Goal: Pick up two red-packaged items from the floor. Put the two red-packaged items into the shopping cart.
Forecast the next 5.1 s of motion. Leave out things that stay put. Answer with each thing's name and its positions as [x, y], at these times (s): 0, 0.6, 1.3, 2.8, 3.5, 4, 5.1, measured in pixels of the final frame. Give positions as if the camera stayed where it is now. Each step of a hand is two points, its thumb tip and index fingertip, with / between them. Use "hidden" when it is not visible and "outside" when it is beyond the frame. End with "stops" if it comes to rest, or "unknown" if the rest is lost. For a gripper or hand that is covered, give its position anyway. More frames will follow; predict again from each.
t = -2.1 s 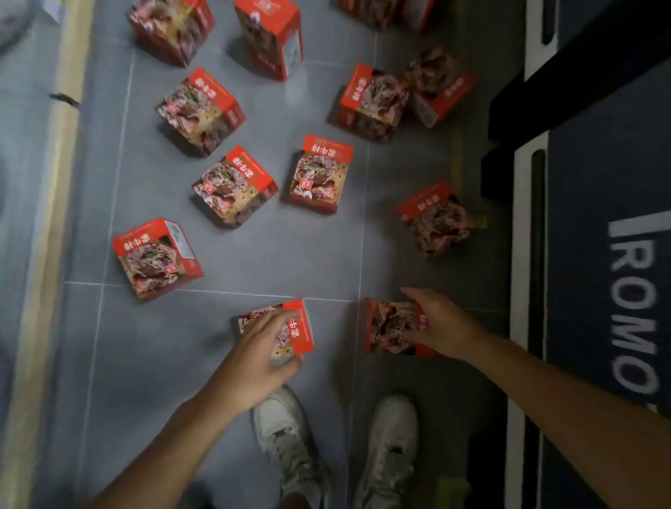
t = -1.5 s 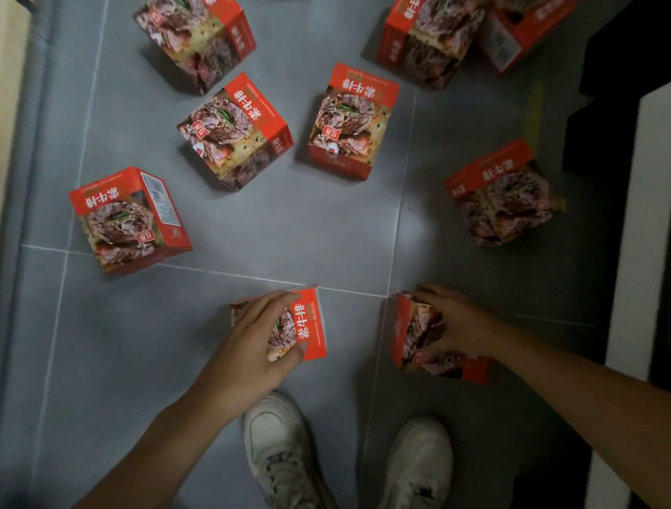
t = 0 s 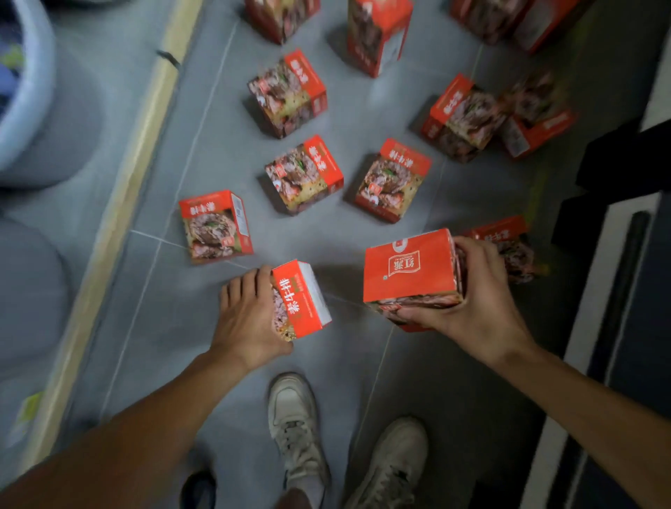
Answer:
red snack box: [413, 278] hidden hidden hidden hidden hidden outside

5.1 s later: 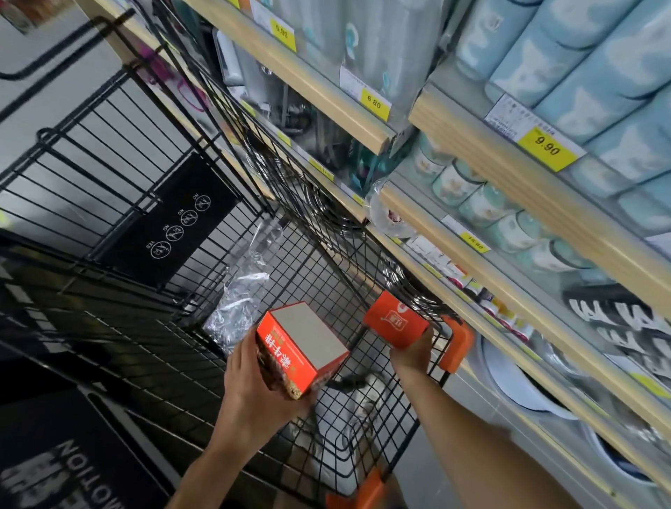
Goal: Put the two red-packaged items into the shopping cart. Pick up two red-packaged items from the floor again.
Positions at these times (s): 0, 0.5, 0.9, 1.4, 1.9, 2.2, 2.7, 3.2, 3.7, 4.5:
red snack box: [300, 349] [314, 339] [348, 359] [351, 345] [370, 346] [370, 350] [378, 364] [378, 364] [378, 364] hidden
left hand: [319, 404]/[258, 321] [337, 388]/[274, 316] [370, 404]/[310, 331] [348, 400]/[300, 322] [335, 381]/[298, 319] [336, 381]/[302, 321] [331, 359]/[322, 287] [350, 357]/[370, 222] outside/[581, 365] unknown
right hand: [396, 352]/[422, 326] [380, 334]/[402, 311] [348, 361]/[364, 315] [345, 363]/[359, 312] [358, 378]/[373, 320] [364, 382]/[375, 320] [396, 337]/[391, 287] [500, 327]/[499, 225] unknown

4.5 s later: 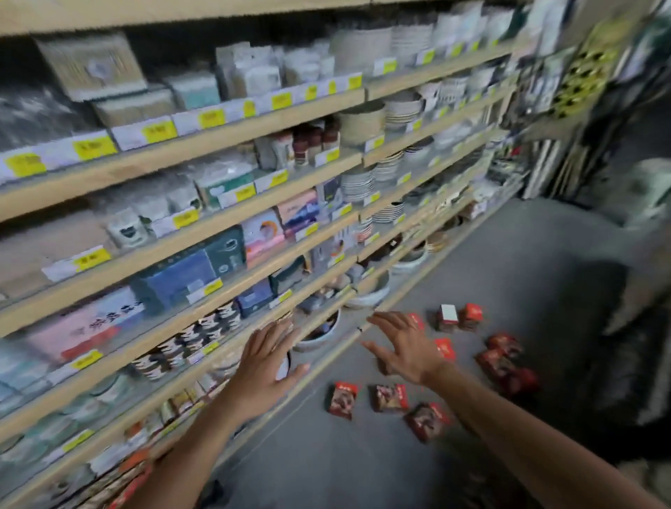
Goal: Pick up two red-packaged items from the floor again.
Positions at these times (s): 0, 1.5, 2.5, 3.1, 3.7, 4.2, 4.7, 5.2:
red snack box: [390, 398] [390, 398] [395, 398] [392, 399] [388, 403] [396, 399] [413, 343] [436, 258]
red snack box: [428, 421] [428, 421] [432, 421] [425, 417] [426, 412] [429, 411] [456, 353] [490, 265]
left hand: [303, 362]/[301, 326] [410, 365]/[405, 360] [398, 395]/[399, 384] [391, 396]/[388, 382] [397, 402]/[385, 393] [405, 395]/[389, 376] [422, 343]/[409, 326] [442, 262]/[430, 236]
right hand: [364, 338]/[369, 324] [458, 375]/[468, 372] [433, 427]/[442, 419] [431, 419]/[438, 419] [430, 408]/[441, 410] [429, 411]/[445, 406] [450, 361]/[471, 349] [481, 278]/[505, 263]

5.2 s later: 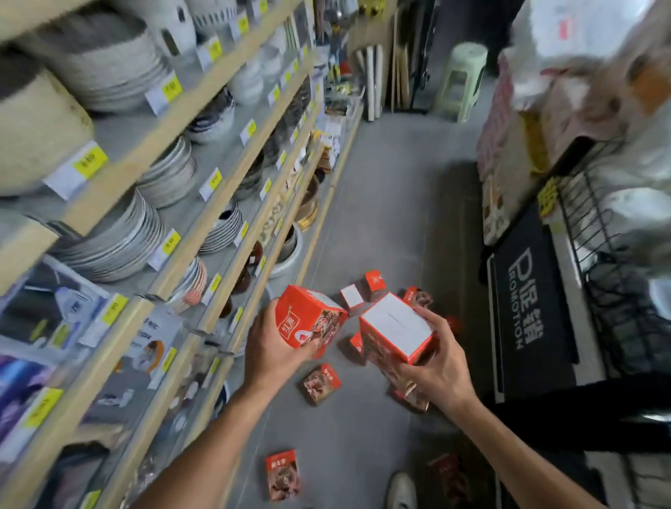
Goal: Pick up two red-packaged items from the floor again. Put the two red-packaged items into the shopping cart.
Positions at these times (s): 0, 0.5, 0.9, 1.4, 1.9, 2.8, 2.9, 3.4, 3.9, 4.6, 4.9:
red snack box: [310, 320] [260, 309] [89, 470] hidden hidden hidden hidden hidden outside outside outside
red snack box: [395, 338] [396, 319] [270, 351] outside hidden hidden hidden outside outside outside outside
left hand: [321, 345]/[284, 302] [276, 349]/[206, 280] [146, 497]/outside unknown
right hand: [391, 371]/[412, 316] [393, 365]/[421, 276] [288, 412]/[282, 295] outside unknown

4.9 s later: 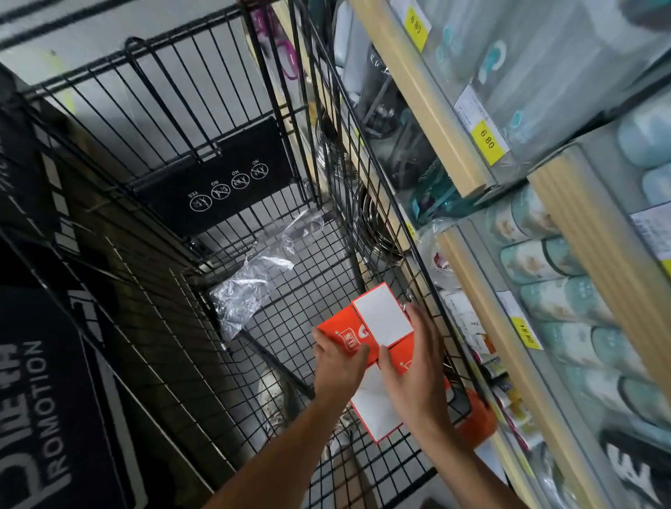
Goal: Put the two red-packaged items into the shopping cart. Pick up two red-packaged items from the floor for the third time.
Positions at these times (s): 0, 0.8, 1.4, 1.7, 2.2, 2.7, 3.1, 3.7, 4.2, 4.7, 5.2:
red snack box: [346, 335] [346, 350] [346, 350] [346, 350] hidden hidden hidden hidden hidden hidden hidden
left hand: [367, 344]/[318, 330] [244, 219]/[267, 64] unknown
right hand: [383, 345]/[412, 305] [398, 298]/[427, 190] unknown

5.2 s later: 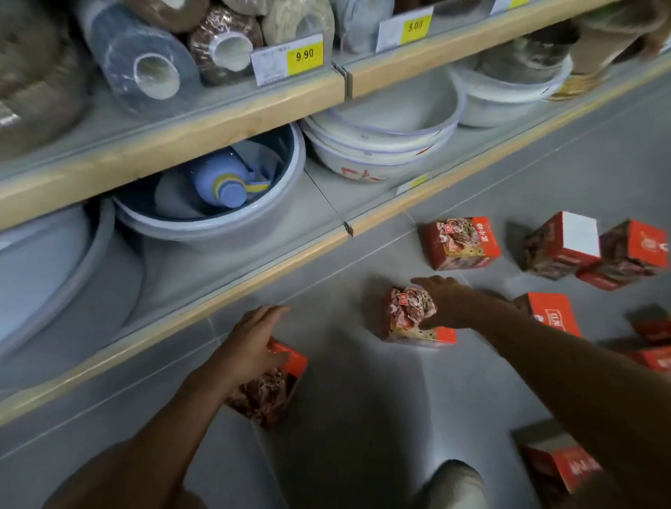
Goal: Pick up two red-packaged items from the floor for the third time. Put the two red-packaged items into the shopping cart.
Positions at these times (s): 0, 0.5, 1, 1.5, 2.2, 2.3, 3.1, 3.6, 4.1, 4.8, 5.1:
red snack box: [268, 383] [267, 381] [266, 380] [269, 376] [276, 372] [277, 372] [290, 354] [289, 345] [218, 344] hidden hidden
red snack box: [419, 317] [418, 318] [415, 322] [403, 344] [339, 324] [339, 323] [344, 305] [350, 307] [448, 235] hidden hidden
left hand: [284, 352]/[287, 305] [270, 363]/[261, 315] [245, 368]/[235, 319] [238, 387]/[238, 346] [273, 407]/[254, 373] [274, 407]/[257, 378] [288, 379]/[248, 335] [310, 370]/[261, 330] [215, 423]/[71, 252] unknown
right hand: [417, 326]/[413, 279] [403, 331]/[392, 274] [395, 338]/[397, 301] [384, 364]/[387, 312] [329, 350]/[331, 287] [329, 347]/[332, 285] [337, 332]/[348, 267] [344, 340]/[366, 278] unknown

